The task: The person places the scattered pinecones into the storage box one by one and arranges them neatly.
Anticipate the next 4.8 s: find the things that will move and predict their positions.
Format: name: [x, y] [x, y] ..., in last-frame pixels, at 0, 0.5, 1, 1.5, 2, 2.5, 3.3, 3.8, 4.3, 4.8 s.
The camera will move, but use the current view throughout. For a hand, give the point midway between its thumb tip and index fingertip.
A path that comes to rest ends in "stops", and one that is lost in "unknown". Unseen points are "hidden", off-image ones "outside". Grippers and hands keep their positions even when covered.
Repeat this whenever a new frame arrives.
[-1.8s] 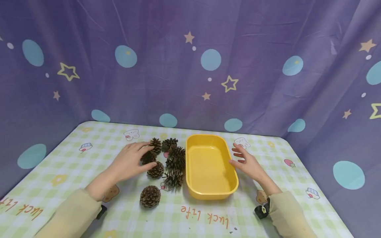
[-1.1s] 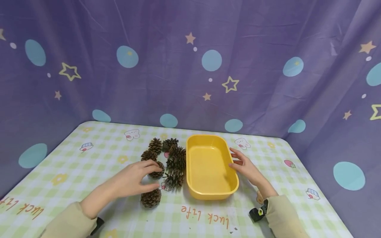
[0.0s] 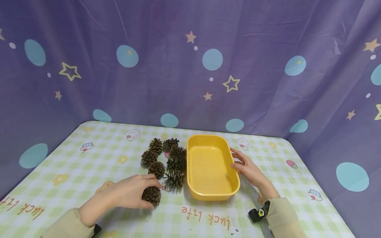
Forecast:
brown pinecone: [151, 196] [155, 190] [161, 180] [171, 170] [183, 162] [194, 155] [203, 151] [209, 146] [214, 141] [214, 141]
left hand: [155, 198] [158, 191] [164, 179] [175, 170] [186, 162] [198, 153] [206, 150] [212, 146] [217, 140] [216, 139]

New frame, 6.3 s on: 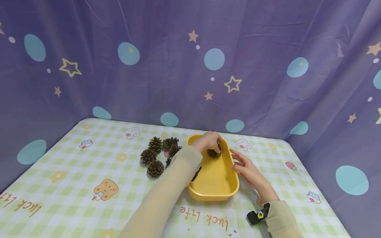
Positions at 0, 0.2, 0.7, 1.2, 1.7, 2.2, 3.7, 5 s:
brown pinecone: [175, 180] [175, 180] [175, 180] [175, 180] [175, 180] [175, 180] [173, 177] [175, 163]
left hand: [217, 147] [217, 146] [214, 144] [203, 145] [190, 148] [179, 155] [171, 178] [173, 162]

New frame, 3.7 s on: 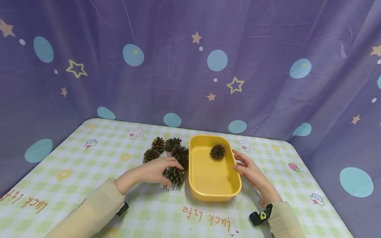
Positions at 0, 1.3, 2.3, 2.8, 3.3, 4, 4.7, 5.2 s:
brown pinecone: [176, 176] [178, 162] [190, 152] [198, 151] [204, 150] stops
left hand: [174, 178] [175, 162] [190, 152] [199, 150] [206, 150] [206, 150] [204, 149] [204, 147]

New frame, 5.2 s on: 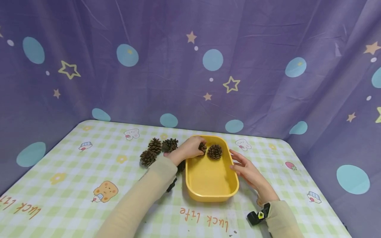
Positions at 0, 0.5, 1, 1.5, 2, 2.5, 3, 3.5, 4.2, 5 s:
brown pinecone: [155, 171] [155, 171] [155, 171] [155, 171] [155, 171] [155, 171] [155, 169] [155, 169] [156, 168] [172, 157]
left hand: [201, 148] [202, 146] [198, 146] [185, 149] [172, 158] [161, 162] [158, 165] [157, 168] [159, 167] [175, 156]

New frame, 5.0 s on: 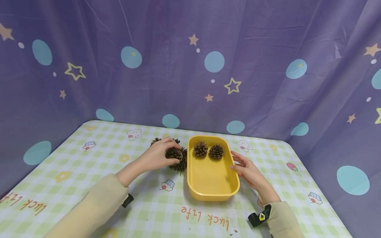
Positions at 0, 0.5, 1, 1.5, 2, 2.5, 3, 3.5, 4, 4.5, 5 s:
brown pinecone: [174, 156] [189, 151] [204, 152] [210, 155] [214, 160] [216, 163] stops
left hand: [177, 155] [192, 151] [206, 152] [212, 156] [217, 160] [217, 163] [219, 160] [212, 156] [190, 150] [167, 150] [151, 151]

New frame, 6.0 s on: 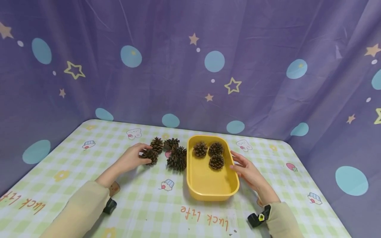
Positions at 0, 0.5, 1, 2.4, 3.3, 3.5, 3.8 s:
brown pinecone: [149, 157] [150, 156] [155, 151] [194, 146] [203, 156] [204, 159] [203, 160]
left hand: [147, 153] [149, 152] [155, 148] [196, 145] [204, 157] [204, 158] [203, 160]

